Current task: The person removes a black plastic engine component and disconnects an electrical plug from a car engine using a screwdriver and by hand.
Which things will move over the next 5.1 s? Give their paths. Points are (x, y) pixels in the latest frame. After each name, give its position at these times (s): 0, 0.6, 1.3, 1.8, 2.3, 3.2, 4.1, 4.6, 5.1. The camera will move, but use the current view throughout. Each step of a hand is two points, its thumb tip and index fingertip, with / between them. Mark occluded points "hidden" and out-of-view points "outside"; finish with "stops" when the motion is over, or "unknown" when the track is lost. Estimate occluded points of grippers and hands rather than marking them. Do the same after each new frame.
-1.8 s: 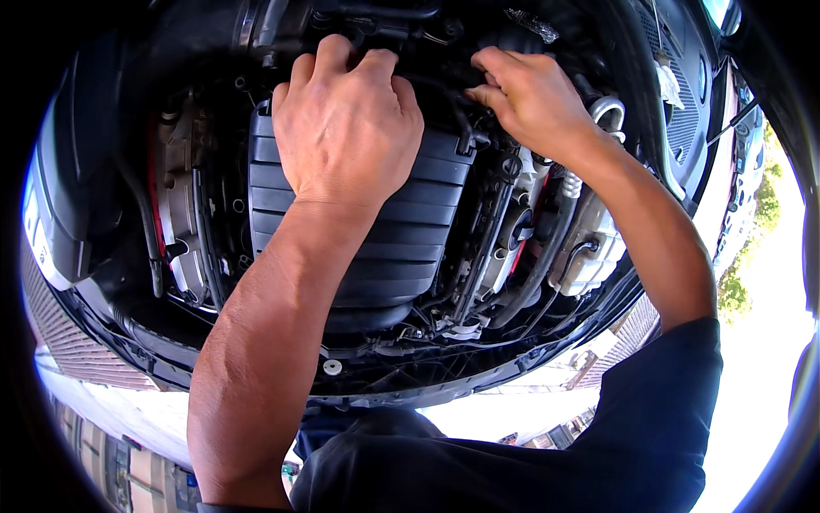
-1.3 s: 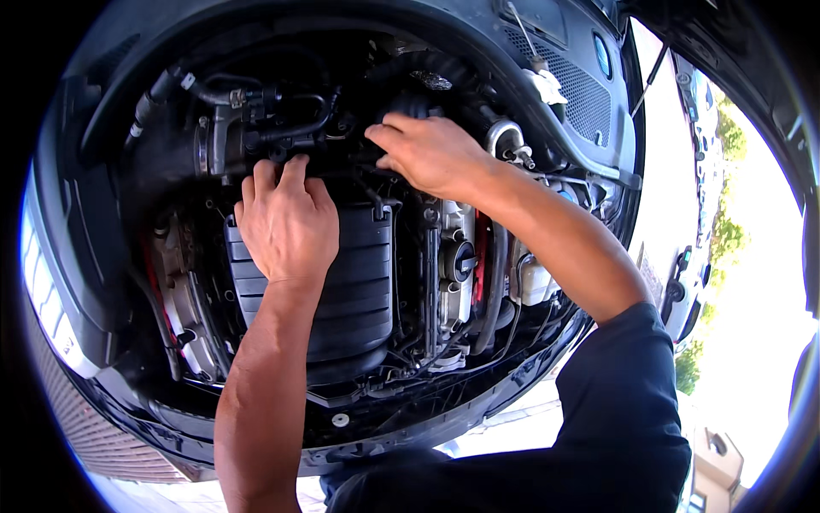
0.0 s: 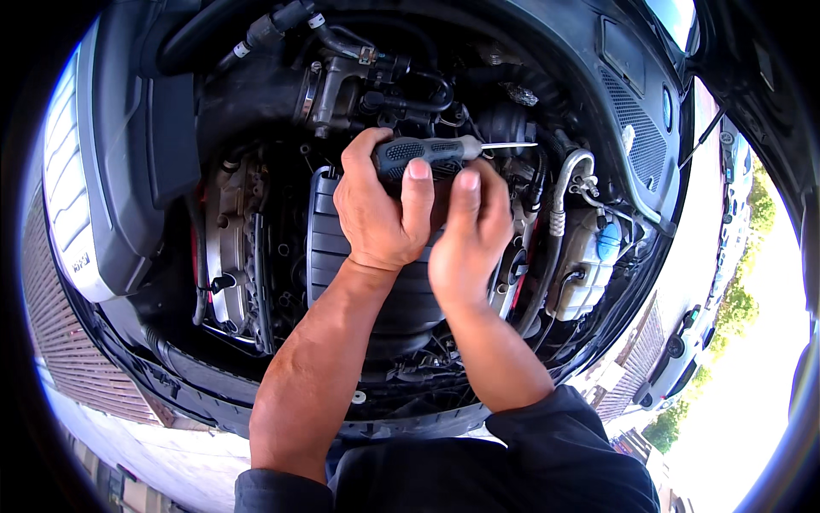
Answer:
screwdriver with dark and grey handle: (446, 151) (412, 106) (414, 107) (435, 106) (411, 110) (383, 112) (360, 106) stops
left hand: (426, 161)/(378, 127) (362, 106)/(335, 68) (383, 97)/(365, 67) (382, 67)/(383, 60) (360, 84)/(352, 72) (349, 83)/(340, 77) (294, 103)/(303, 82) (295, 103)/(307, 83) (296, 104)/(311, 84)
right hand: (460, 173)/(455, 169) (418, 213)/(428, 202) (408, 220)/(422, 208) (404, 219)/(416, 206) (412, 224)/(426, 208) (484, 167)/(494, 157) (495, 167)/(505, 158) (490, 166)/(494, 152) (487, 165)/(489, 150)

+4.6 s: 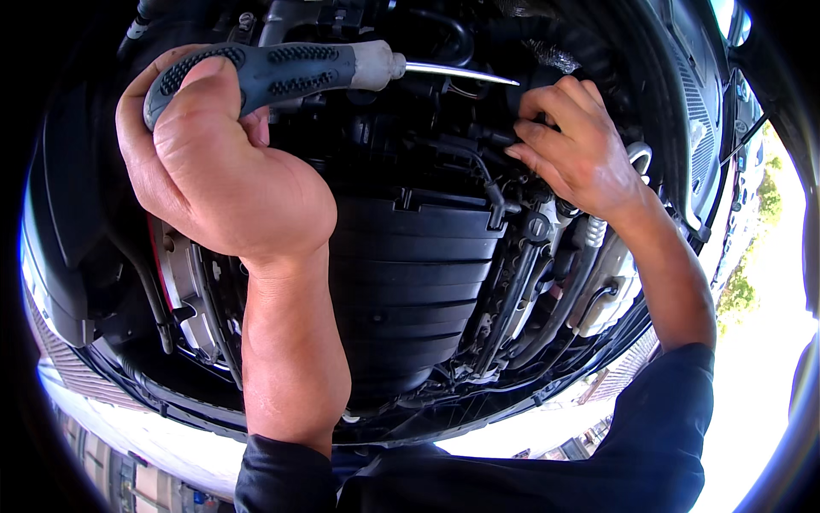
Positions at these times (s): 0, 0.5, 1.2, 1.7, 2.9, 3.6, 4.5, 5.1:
screwdriver with dark and grey handle: (328, 67) (331, 66) (333, 65) (326, 64) (331, 63) (327, 62) (331, 70) (276, 182)
left hand: (182, 90)/(216, 49) (184, 91)/(223, 49) (192, 79)/(227, 51) (197, 73)/(220, 60) (179, 85)/(228, 51) (180, 86)/(228, 54) (214, 75)/(220, 56) (307, 254)/(270, 249)
right hand: (520, 156)/(528, 137) (516, 154)/(521, 133) (513, 152)/(519, 133) (516, 154)/(524, 140) (510, 153)/(516, 134) (512, 154)/(521, 141) (408, 248)/(411, 229) (406, 218)/(409, 205)

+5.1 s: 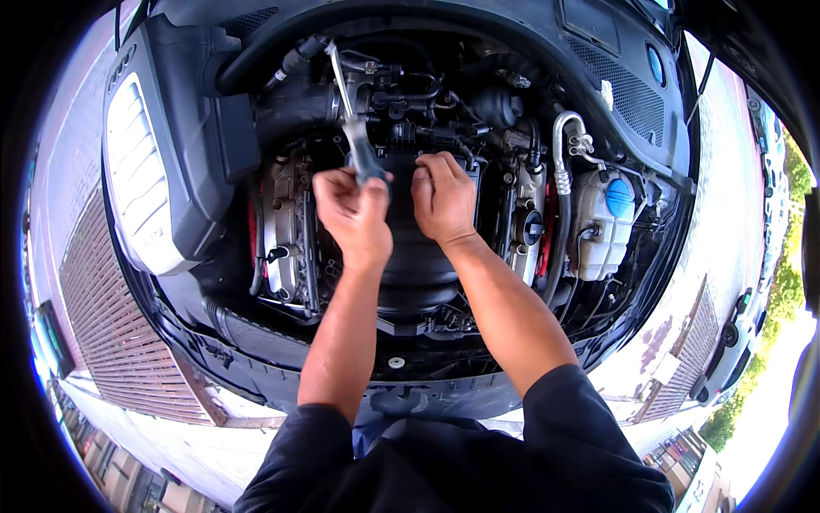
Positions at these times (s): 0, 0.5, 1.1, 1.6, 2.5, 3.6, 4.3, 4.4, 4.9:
screwdriver with dark and grey handle: (360, 145) (420, 185) (505, 214) (529, 160) (529, 161) (527, 158) (520, 160) stops
left hand: (373, 174)/(354, 178) (429, 226)/(424, 216) (432, 152)/(429, 131) (426, 128)/(435, 114) (430, 128)/(434, 114) (443, 128)/(442, 117) (427, 127)/(431, 115) (440, 112)/(443, 101) (453, 137)/(443, 120)
right hand: (421, 169)/(421, 164) (420, 187)/(423, 172) (505, 223)/(506, 196) (540, 163)/(535, 147) (536, 164)/(531, 150) (536, 165)/(530, 151) (529, 162)/(523, 148) stops

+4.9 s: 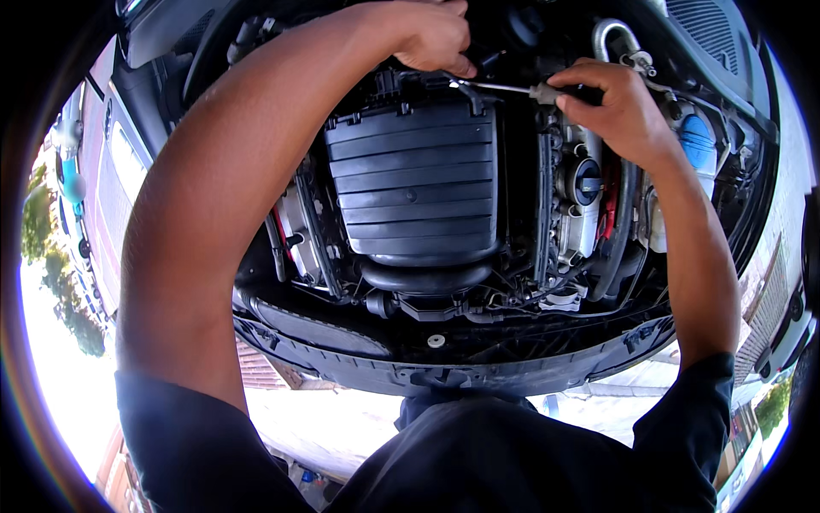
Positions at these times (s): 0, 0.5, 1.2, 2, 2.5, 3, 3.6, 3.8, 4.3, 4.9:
screwdriver with dark and grey handle: (553, 94) (565, 94) (413, 194) (502, 159) (495, 111) (539, 101) (545, 93) (511, 95) (595, 80) (555, 68)
left hand: (465, 76)/(452, 57) (471, 70)/(441, 60) (475, 70)/(455, 53) (470, 67)/(447, 51) (462, 75)/(443, 56) (400, 161)/(386, 126) (387, 181)/(373, 147) (391, 181)/(374, 147) (383, 182)/(367, 152) (393, 177)/(376, 149)
right hand: (567, 100)/(559, 83) (571, 94)/(562, 78) (406, 237)/(423, 202) (477, 192)/(472, 175) (573, 128)/(541, 112) (610, 110)/(592, 119) (630, 100)/(601, 88) (587, 99)/(552, 93) (682, 87)/(654, 79) (624, 55)/(600, 46)

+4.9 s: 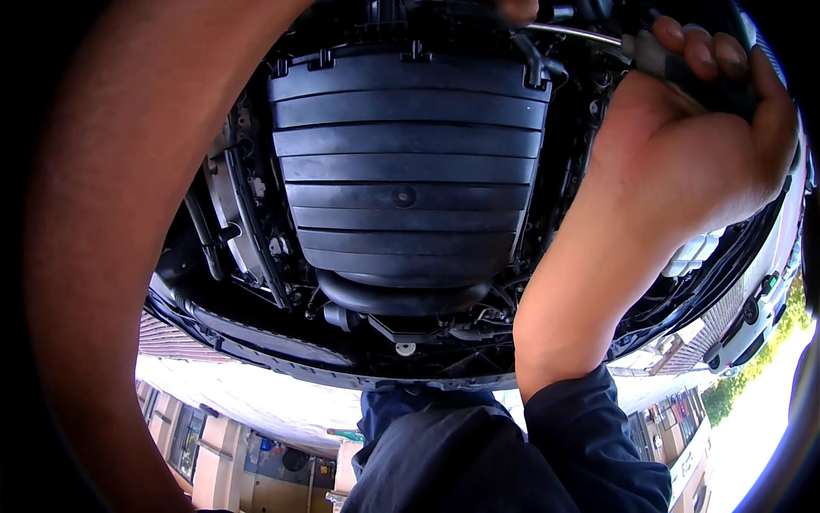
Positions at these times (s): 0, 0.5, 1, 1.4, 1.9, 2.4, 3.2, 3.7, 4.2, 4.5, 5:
screwdriver with dark and grey handle: (662, 60) (641, 74) (638, 53) (684, 99) (338, 278) (315, 146) (296, 88) (314, 88) (323, 76) (339, 70) (322, 79)
left hand: (393, 186)/(354, 117) (435, 151)/(386, 90) (516, 56)/(469, 18) (523, 7)/outside (282, 212)/(374, 187) (304, 183)/(296, 100) (280, 100)/(285, 59) (267, 113)/(272, 76) (277, 108)/(271, 79) (277, 76)/(279, 61) (315, 78)/(317, 73)
right hand: (755, 98)/(741, 75) (741, 102)/(713, 91) (736, 73)/(725, 74) (774, 145)/(760, 115) (350, 457)/(354, 348) (527, 7)/outside outside outside/(475, 1) outside outside/(484, 1) outside

